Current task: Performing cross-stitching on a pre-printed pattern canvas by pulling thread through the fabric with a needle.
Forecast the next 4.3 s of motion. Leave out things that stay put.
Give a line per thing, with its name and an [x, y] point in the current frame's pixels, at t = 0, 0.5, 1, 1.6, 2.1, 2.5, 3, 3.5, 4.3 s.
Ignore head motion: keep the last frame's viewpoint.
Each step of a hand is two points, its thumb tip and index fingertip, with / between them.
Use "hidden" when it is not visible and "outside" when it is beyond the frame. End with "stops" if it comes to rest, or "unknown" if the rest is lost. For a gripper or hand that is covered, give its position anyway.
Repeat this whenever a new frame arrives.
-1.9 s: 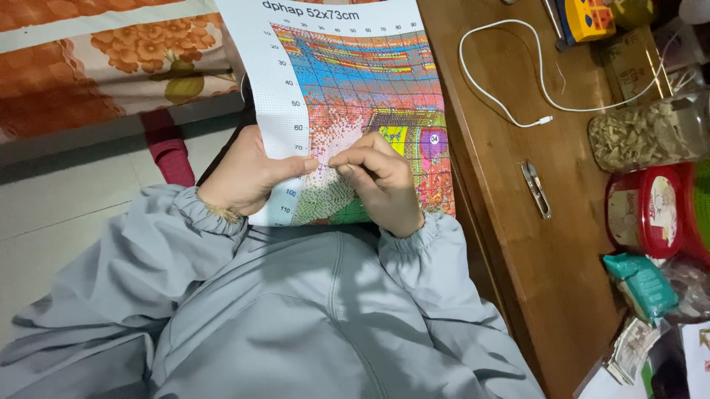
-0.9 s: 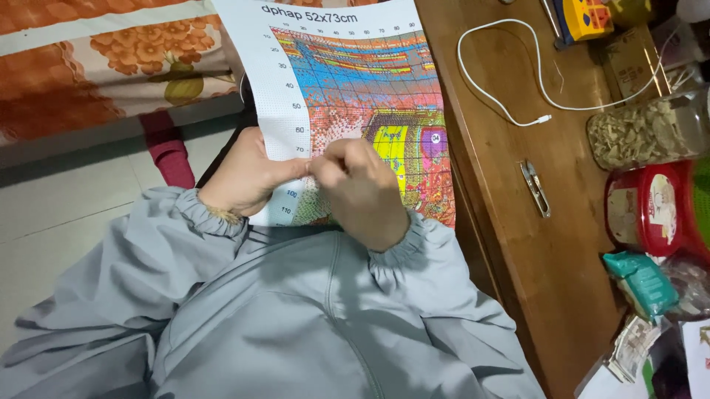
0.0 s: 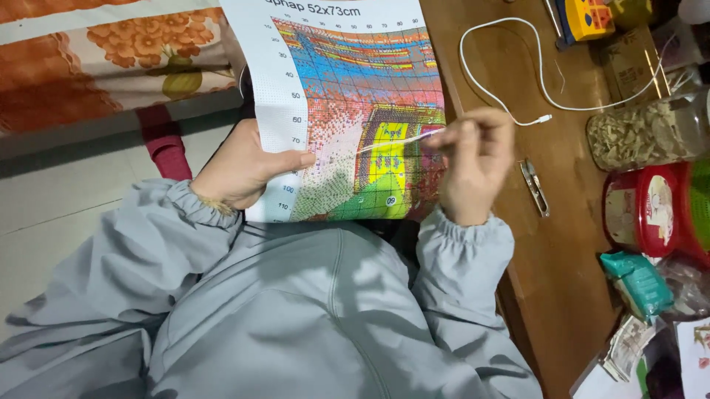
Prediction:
needle with white thread: [433, 133] [325, 163] [324, 162] [328, 163] [326, 164] [311, 162] [363, 155] [451, 123] [324, 163]
right hand: [473, 119]/[471, 116] [339, 168]/[329, 163] [342, 168]/[327, 161] [346, 159]/[333, 160] [343, 162]/[332, 160] [322, 162]/[315, 157] [386, 148]/[384, 143] [506, 128]/[511, 118] [343, 167]/[328, 159]

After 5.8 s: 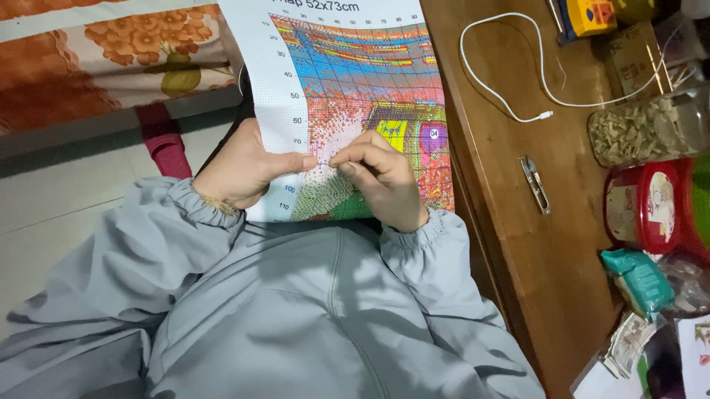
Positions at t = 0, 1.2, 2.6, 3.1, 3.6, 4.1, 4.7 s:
right hand: [342, 163]/[332, 160] [355, 161]/[349, 159] [340, 170]/[328, 164] stops

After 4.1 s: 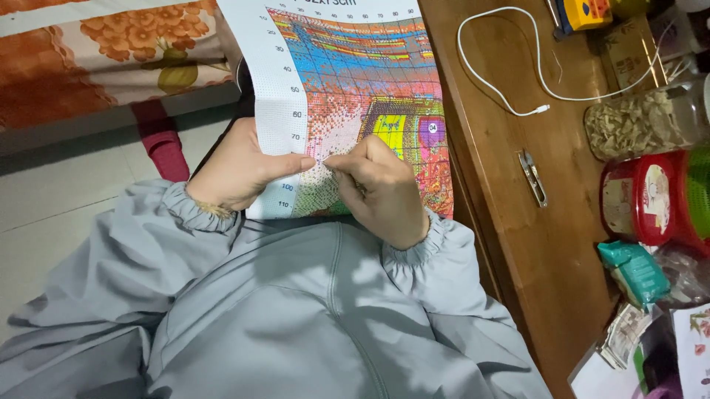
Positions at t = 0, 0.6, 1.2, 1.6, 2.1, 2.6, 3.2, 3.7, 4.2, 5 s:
needle with white thread: [323, 163] [328, 161] [331, 162] [330, 161] [310, 163] [413, 150] [352, 161] [325, 160] stops
right hand: [343, 168]/[327, 162] [340, 158]/[330, 157] [344, 160]/[335, 157] [341, 158]/[336, 156] [322, 159]/[312, 159] [447, 144]/[449, 142] [369, 157]/[356, 159] [342, 163]/[329, 159] stops

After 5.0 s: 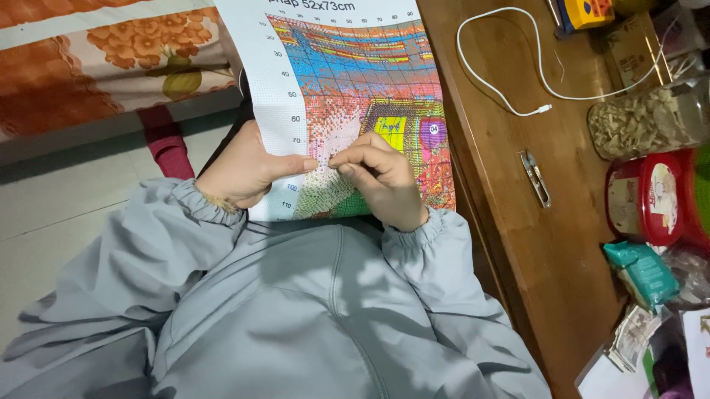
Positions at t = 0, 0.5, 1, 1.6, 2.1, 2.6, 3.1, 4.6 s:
needle with white thread: [326, 166] [325, 165] [321, 164] [347, 152] [442, 171] [328, 164] stops
right hand: [342, 164]/[333, 161] [340, 164]/[331, 160] [324, 166]/[323, 151] [363, 148]/[361, 145] [481, 174]/[485, 168] [342, 165]/[333, 160] [344, 167]/[331, 158] [329, 162]/[323, 157]

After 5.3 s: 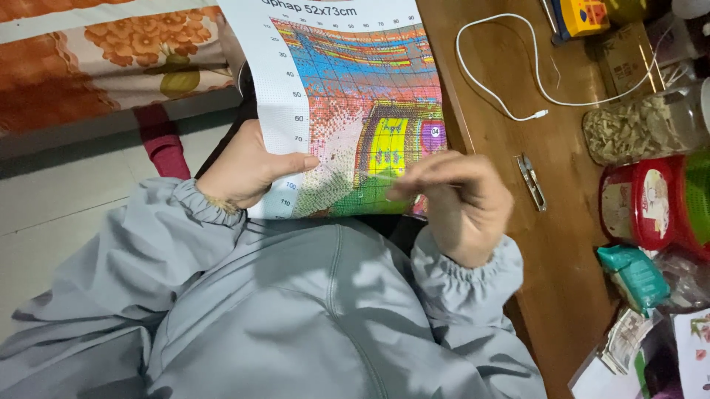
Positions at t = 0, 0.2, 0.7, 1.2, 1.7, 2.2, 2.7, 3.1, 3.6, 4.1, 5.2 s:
needle with white thread: [407, 182] [416, 202] [327, 163] [326, 162] [328, 163] [327, 163] [328, 162] [328, 163] [326, 164] [313, 165] [333, 158]
right hand: [429, 180]/[426, 182] [448, 198]/[442, 203] [345, 162]/[334, 162] [345, 164]/[332, 159] [341, 161]/[331, 162] [343, 164]/[332, 160] [343, 164]/[332, 159] [343, 162]/[332, 160] [339, 163]/[332, 160] [321, 165]/[314, 161] [349, 157]/[336, 157]

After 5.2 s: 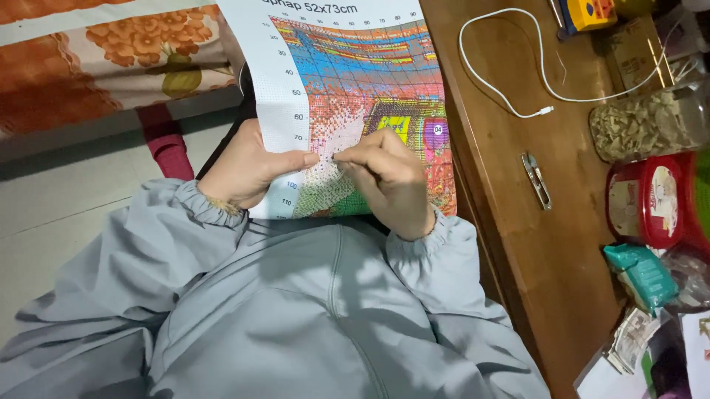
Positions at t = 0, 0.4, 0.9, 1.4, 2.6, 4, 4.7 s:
needle with white thread: [333, 158] [326, 159] [328, 162] [327, 163] [422, 181] [327, 158] [330, 161]
right hand: [349, 157]/[337, 157] [346, 160]/[331, 156] [345, 158]/[335, 158] [338, 161]/[333, 157] [455, 185]/[451, 189] [345, 162]/[331, 155] [345, 158]/[334, 158]

